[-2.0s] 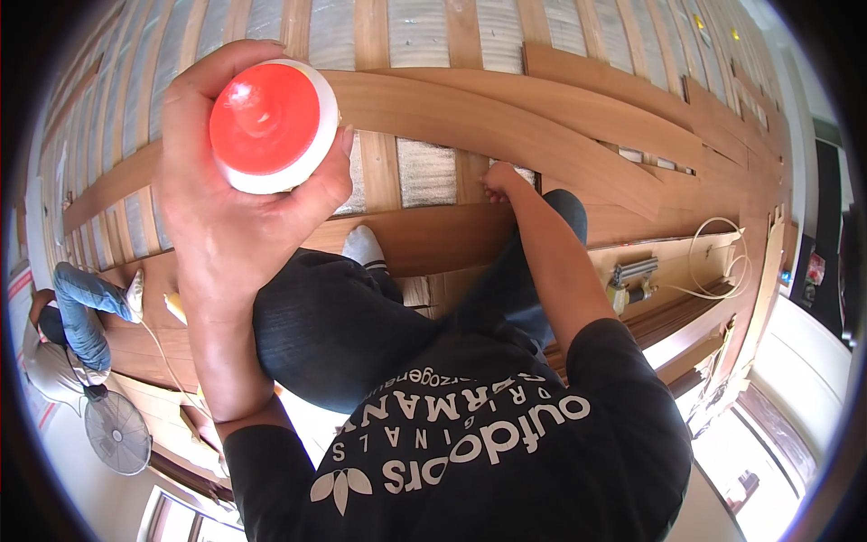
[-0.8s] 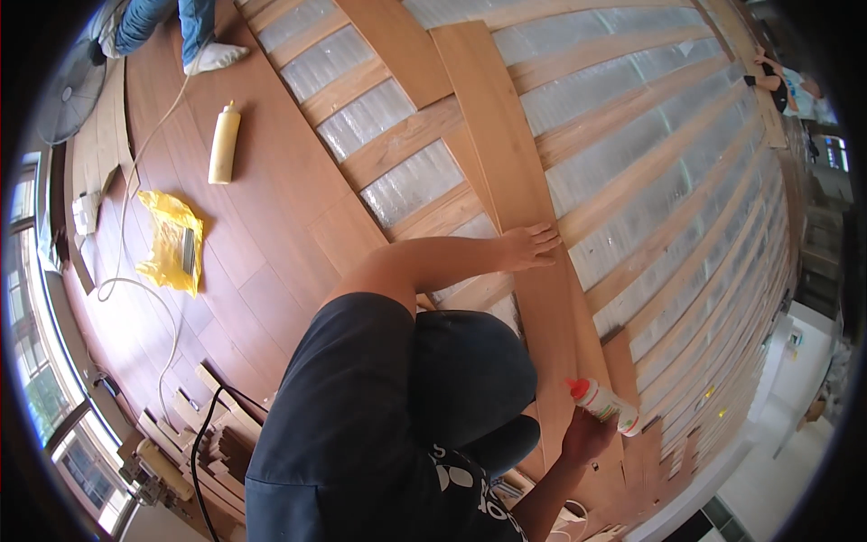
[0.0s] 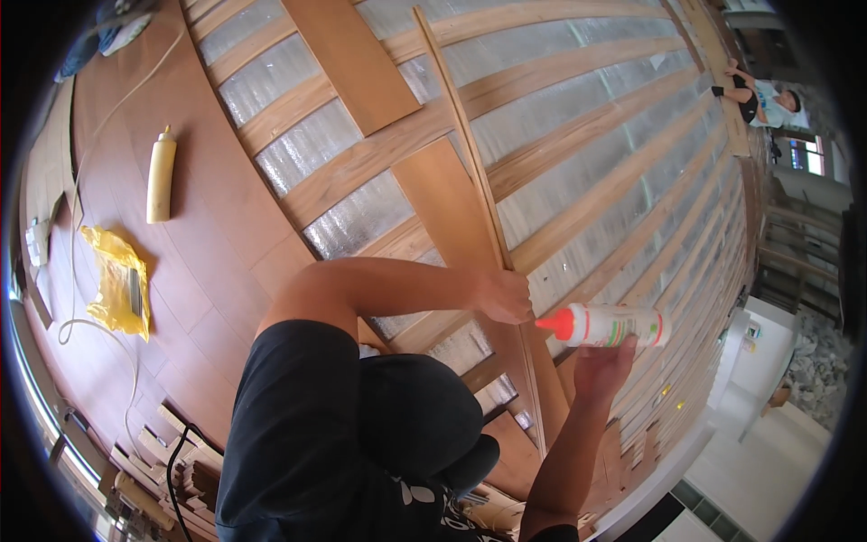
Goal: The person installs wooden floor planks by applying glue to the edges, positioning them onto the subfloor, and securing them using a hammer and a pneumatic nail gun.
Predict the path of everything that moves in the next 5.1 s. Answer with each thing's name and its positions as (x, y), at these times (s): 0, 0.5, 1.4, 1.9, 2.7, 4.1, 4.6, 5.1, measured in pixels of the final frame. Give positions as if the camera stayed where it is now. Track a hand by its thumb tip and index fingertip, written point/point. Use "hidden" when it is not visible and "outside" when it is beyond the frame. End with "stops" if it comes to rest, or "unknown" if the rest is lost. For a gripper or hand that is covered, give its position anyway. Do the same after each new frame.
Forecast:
white glue bottle with red nozzle: (612, 327) (571, 142) (411, 35) (415, 47) (529, 291) (536, 295) (554, 385) (564, 457)
long wooden floor plank: (503, 257) (482, 286) (478, 282) (474, 285) (467, 286) (468, 286) (476, 310) (498, 356)
left hand: (514, 315)/(506, 307) (511, 346)/(504, 341) (521, 353)/(534, 346) (521, 353)/(528, 346) (507, 339)/(504, 336) (452, 258)/(463, 251) (454, 269)/(459, 262) (479, 328)/(488, 325)
right hand: (634, 344)/(623, 309) (563, 148)/(584, 114) (383, 37)/(408, 21) (391, 54)/(408, 39) (516, 294)/(534, 277) (516, 290)/(537, 281) (539, 379)/(549, 375) (558, 452)/(563, 450)

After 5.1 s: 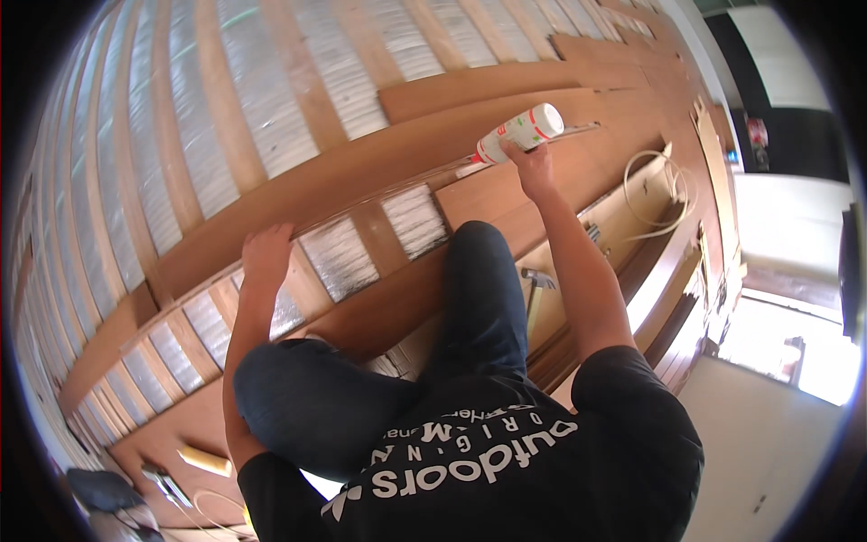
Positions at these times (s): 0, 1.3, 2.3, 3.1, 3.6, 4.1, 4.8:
white glue bottle with red nozzle: (519, 134) (515, 140) (594, 130) (664, 274) (656, 281) (650, 285) (622, 276)
long wooden floor plank: (332, 217) (313, 242) (360, 214) (310, 319) (295, 323) (293, 324) (287, 316)
left hand: (289, 244)/(288, 233) (223, 306)/(219, 293) (283, 275)/(276, 262) (242, 369)/(243, 357) (237, 386)/(236, 374) (244, 385)/(242, 372) (247, 369)/(245, 356)
right hand: (503, 143)/(508, 132) (494, 154)/(502, 140) (568, 140)/(574, 119) (642, 271)/(636, 250) (637, 281)/(629, 261) (630, 283)/(625, 264) (604, 269)/(599, 258)

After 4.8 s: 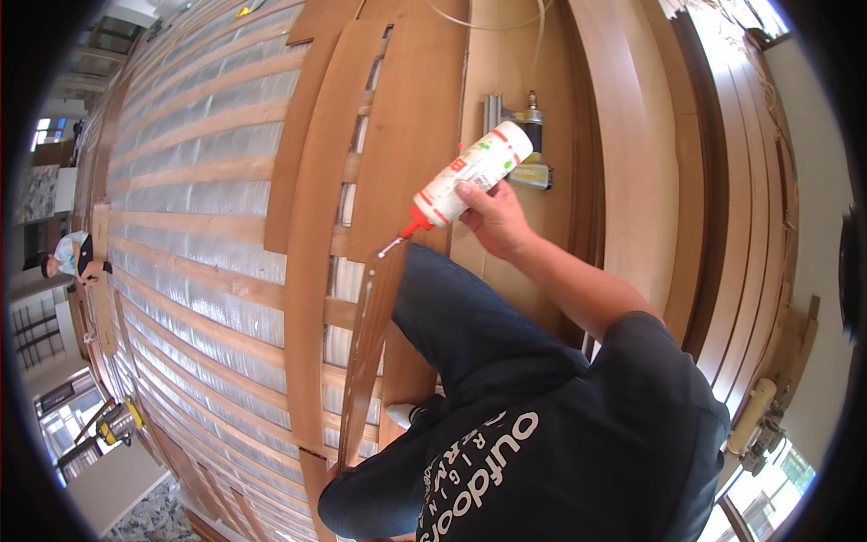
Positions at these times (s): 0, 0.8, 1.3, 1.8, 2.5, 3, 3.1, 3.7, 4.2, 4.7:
white glue bottle with red nozzle: (471, 175) (574, 162) (563, 161) stops
long wooden floor plank: (354, 413) (366, 407) (337, 440) (364, 419) (333, 421) (362, 408) (363, 402) (390, 381) (367, 403) (348, 406)
left hand: (350, 461)/(346, 455) (350, 465)/(342, 459) (352, 447)/(345, 443) (372, 415)/(363, 407) (325, 454)/(335, 457) (348, 452)/(357, 456) (349, 447)/(358, 452) (349, 442)/(358, 447) (351, 440)/(363, 445) (330, 449)/(330, 449)
right hand: (462, 184)/(457, 170) (562, 155)/(581, 162) (330, 136)/(311, 114) (366, 338)/(383, 315) (316, 354)/(315, 340) (350, 363)/(343, 357) (352, 356)/(345, 351) unknown

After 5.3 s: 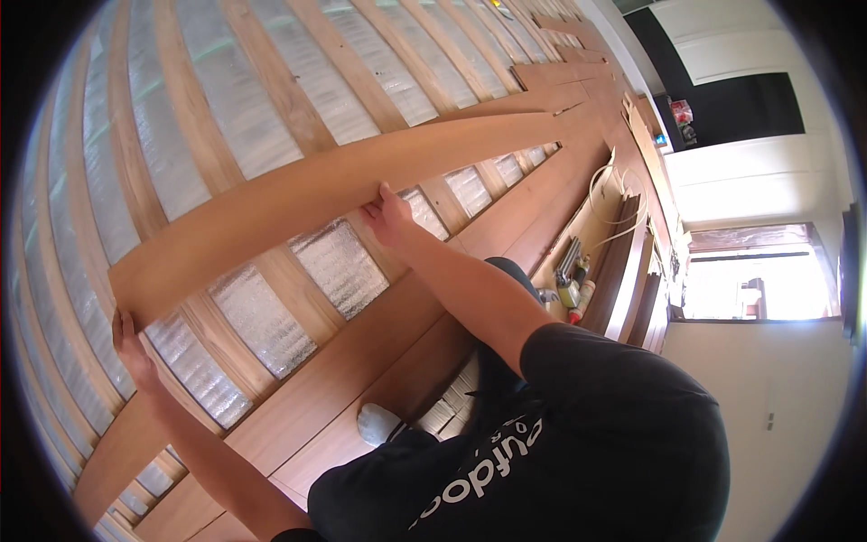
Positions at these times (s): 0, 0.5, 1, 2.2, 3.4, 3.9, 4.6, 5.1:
claw hammer with pale yellow handle: (547, 301) (547, 301) (547, 301) (423, 353) (159, 434) (191, 434) (242, 386) (258, 395)
left hand: (131, 318)/(132, 308) (285, 417)/(260, 410) (317, 444)/(290, 435) (167, 436)/(170, 436) (169, 483)/(168, 501) (188, 489)/(179, 504) (257, 488)/(234, 489) (253, 485)/(230, 487)
right hand: (388, 187)/(376, 189) (455, 197)/(448, 206) (541, 320)/(548, 316) (419, 320)/(419, 297) (186, 403)/(174, 391) (210, 397)/(199, 387) (267, 344)/(252, 332) (281, 360)/(269, 348)

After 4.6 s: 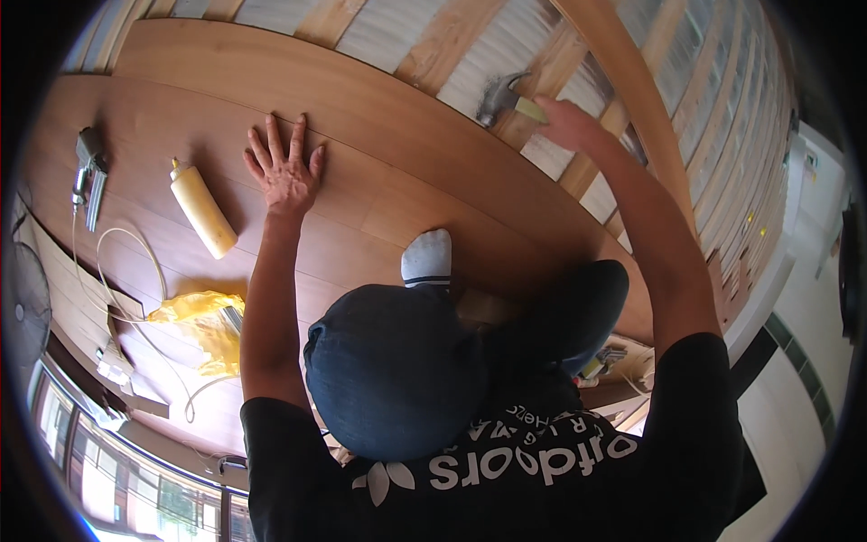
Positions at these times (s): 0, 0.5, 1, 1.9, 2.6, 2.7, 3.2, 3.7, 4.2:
claw hammer with pale yellow handle: (531, 110) (535, 125) (586, 322) (587, 330) (526, 142) (490, 88) (441, 39) outside (121, 17)
left hand: (322, 147)/(304, 117) (316, 140)/(298, 111) (337, 231)/(320, 209) (354, 278)/(345, 253) (264, 132)/(249, 114) (241, 96)/(225, 84) (193, 62)/(174, 57) (208, 61)/(189, 54) (208, 68)/(193, 59)
right hand: (541, 124)/(540, 104) (542, 144)/(545, 128) (576, 328)/(586, 316) (572, 329)/(581, 318) (518, 158)/(533, 141) (485, 103)/(501, 88) (441, 61)/(450, 48) outside (132, 3)/(135, 8)

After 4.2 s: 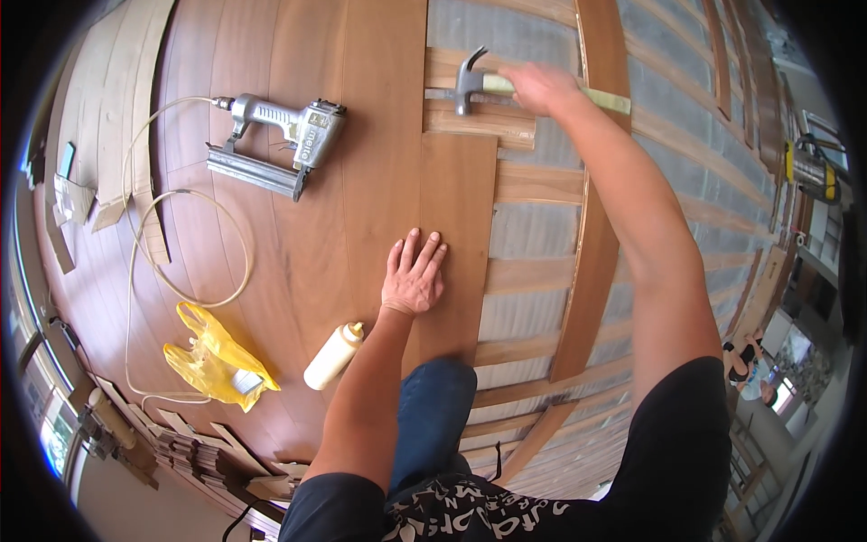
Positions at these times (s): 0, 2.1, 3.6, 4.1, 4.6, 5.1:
claw hammer with pale yellow handle: (508, 87) (510, 396) stops
yellow-green pneumatic nail gun: hidden (391, 515) (444, 541) (467, 528) (557, 497) (740, 379)
pale yellow glue bottle: (333, 356) hidden (339, 347) (244, 309) (250, 313) (250, 313)
left hand: (437, 274)/(443, 245) (370, 407)/(386, 393) (349, 342)/(328, 320) (269, 299)/(247, 277) (418, 218)/(414, 189) (408, 223)/(406, 193)
right hand: (525, 93)/(511, 89) (374, 510)/(377, 508) (457, 535)/(455, 530) (483, 530)/(476, 518) (561, 530)/(564, 492) (767, 452)/(753, 406)

